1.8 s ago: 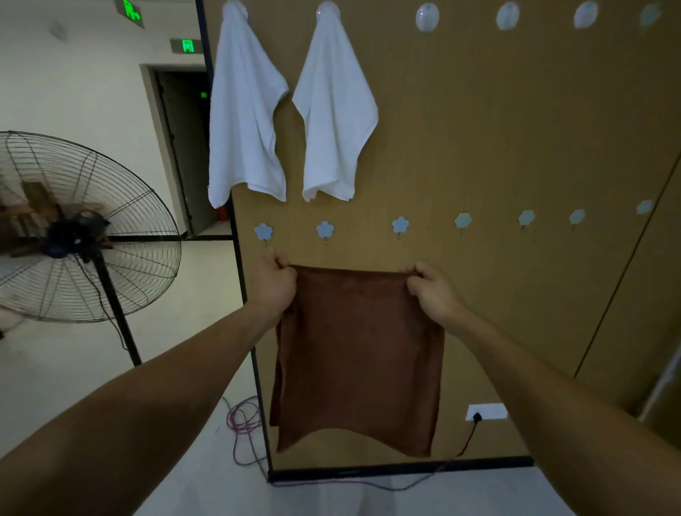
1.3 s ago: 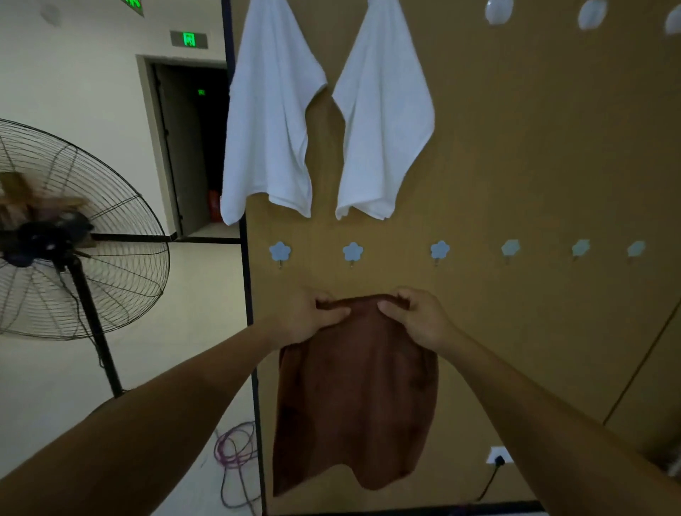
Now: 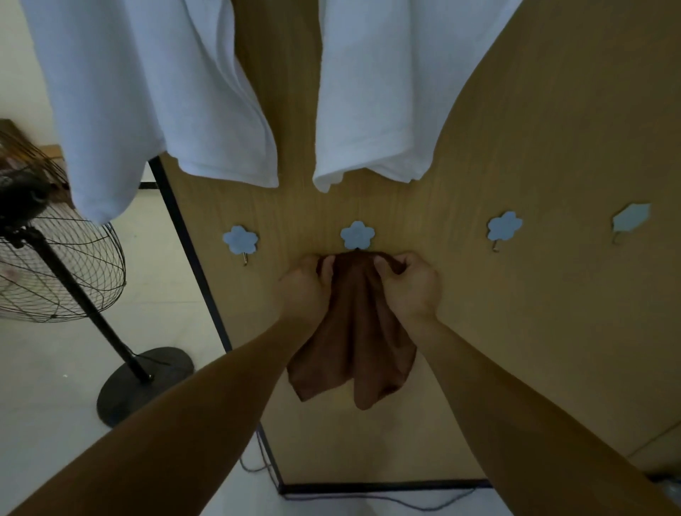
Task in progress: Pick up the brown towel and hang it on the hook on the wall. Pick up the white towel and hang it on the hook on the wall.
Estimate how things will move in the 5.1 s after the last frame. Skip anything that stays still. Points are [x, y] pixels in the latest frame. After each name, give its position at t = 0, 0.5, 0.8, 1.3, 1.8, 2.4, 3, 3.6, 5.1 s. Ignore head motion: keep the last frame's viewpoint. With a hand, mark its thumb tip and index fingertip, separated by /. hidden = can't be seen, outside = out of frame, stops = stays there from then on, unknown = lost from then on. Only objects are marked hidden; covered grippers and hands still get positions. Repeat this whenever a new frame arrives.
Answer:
brown towel: [354, 325] [356, 345] [354, 336] [356, 339] [358, 340] [364, 339] stops
left hand: [326, 256]/[324, 277] [328, 300]/[322, 320] [306, 302]/[296, 295] [328, 364]/[330, 343] [360, 313]/[351, 302] [378, 461]/[372, 415] unknown
right hand: [379, 255]/[387, 267] [380, 305]/[385, 300] [388, 297]/[393, 282] [369, 327]/[368, 305] [353, 326]/[372, 291] [461, 506]/[496, 456] unknown

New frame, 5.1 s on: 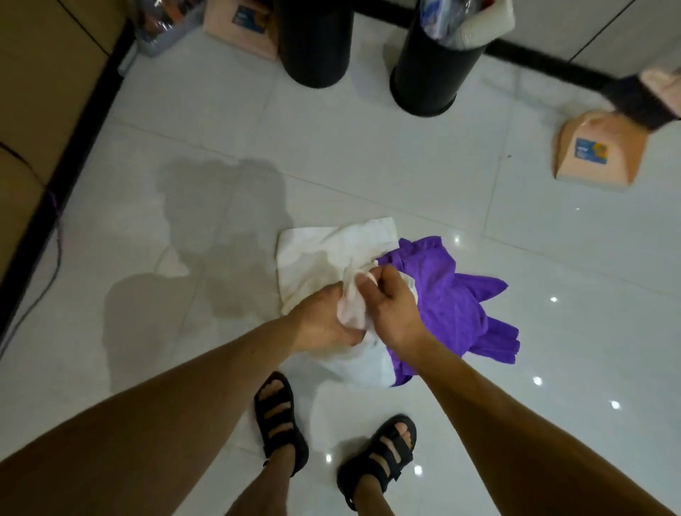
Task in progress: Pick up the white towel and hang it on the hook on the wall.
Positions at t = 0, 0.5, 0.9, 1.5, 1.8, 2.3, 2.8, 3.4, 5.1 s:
left hand: [362, 334]/[361, 300] outside unknown

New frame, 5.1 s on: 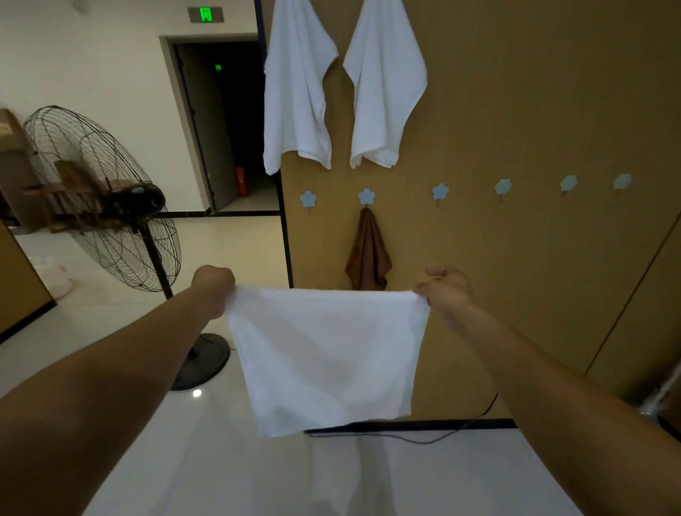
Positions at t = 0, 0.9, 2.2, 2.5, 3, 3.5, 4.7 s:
white towel: [328, 356] [325, 352] [308, 251] [304, 244] [308, 258] [307, 255] [307, 262]
left hand: [227, 288]/[232, 287] [250, 287]/[253, 292] [293, 203]/[292, 212] [295, 198]/[292, 209] [308, 208]/[303, 230] [295, 233]/[288, 226] [304, 266]/[290, 253]
right hand: [416, 287]/[424, 273] [371, 269]/[372, 265] [321, 209]/[323, 218] [322, 199]/[326, 210] [313, 223]/[321, 236] [309, 233]/[319, 218] [314, 254]/[328, 244]

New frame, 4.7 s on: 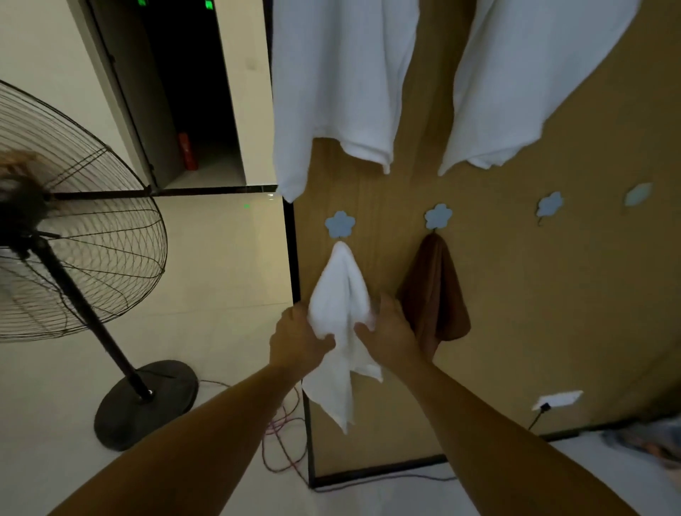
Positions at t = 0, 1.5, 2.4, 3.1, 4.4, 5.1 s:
white towel: [340, 330] hidden hidden hidden [367, 350] [367, 350]
left hand: [336, 338]/[306, 310] outside outside outside unknown

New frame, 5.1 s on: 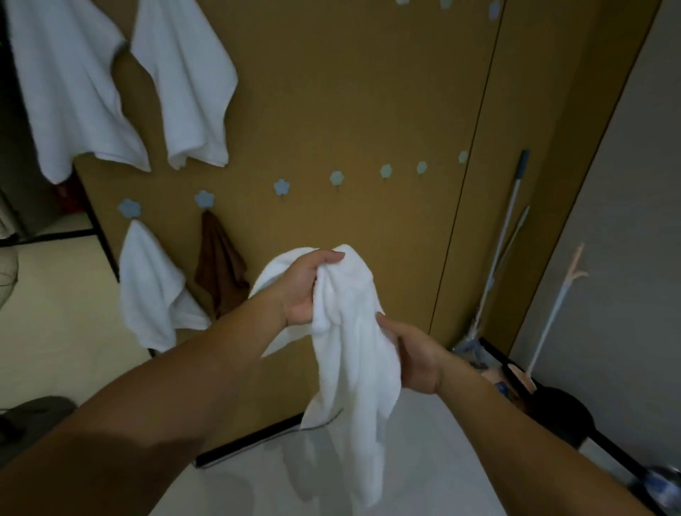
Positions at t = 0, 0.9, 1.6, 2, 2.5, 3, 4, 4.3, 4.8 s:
white towel: [349, 351] [253, 366] [286, 347] [315, 337] [320, 302] [296, 227] [279, 73] [278, 76] [277, 84]
left hand: [347, 264]/[360, 278] [177, 279]/[179, 282] [219, 303]/[220, 303] [247, 289]/[232, 297] [251, 227]/[256, 215] [283, 160]/[278, 170] outside outside [263, 0]/outside
right hand: [375, 316]/[358, 340] [351, 285]/[362, 300] [375, 266]/[389, 255] [376, 272]/[391, 276] [342, 219]/[346, 219] [307, 155]/[320, 167] outside outside [276, 4]/[276, 21]

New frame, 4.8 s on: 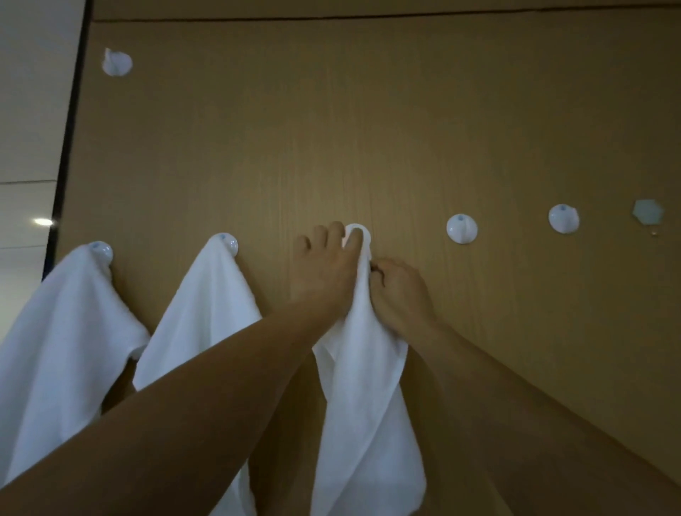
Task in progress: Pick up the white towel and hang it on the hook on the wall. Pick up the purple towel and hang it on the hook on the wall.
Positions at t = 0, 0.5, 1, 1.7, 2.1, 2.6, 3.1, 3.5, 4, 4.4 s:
white towel: [367, 383] [377, 382] [381, 381] [362, 384] [341, 365] [341, 365] hidden hidden hidden hidden
left hand: [352, 265]/[347, 238] [366, 268]/[356, 264] [329, 293]/[339, 293] [350, 386]/[308, 346] outside unknown
right hand: [370, 267]/[371, 286] [351, 259]/[353, 270] [355, 250]/[347, 275] [379, 375]/[400, 339] outside unknown

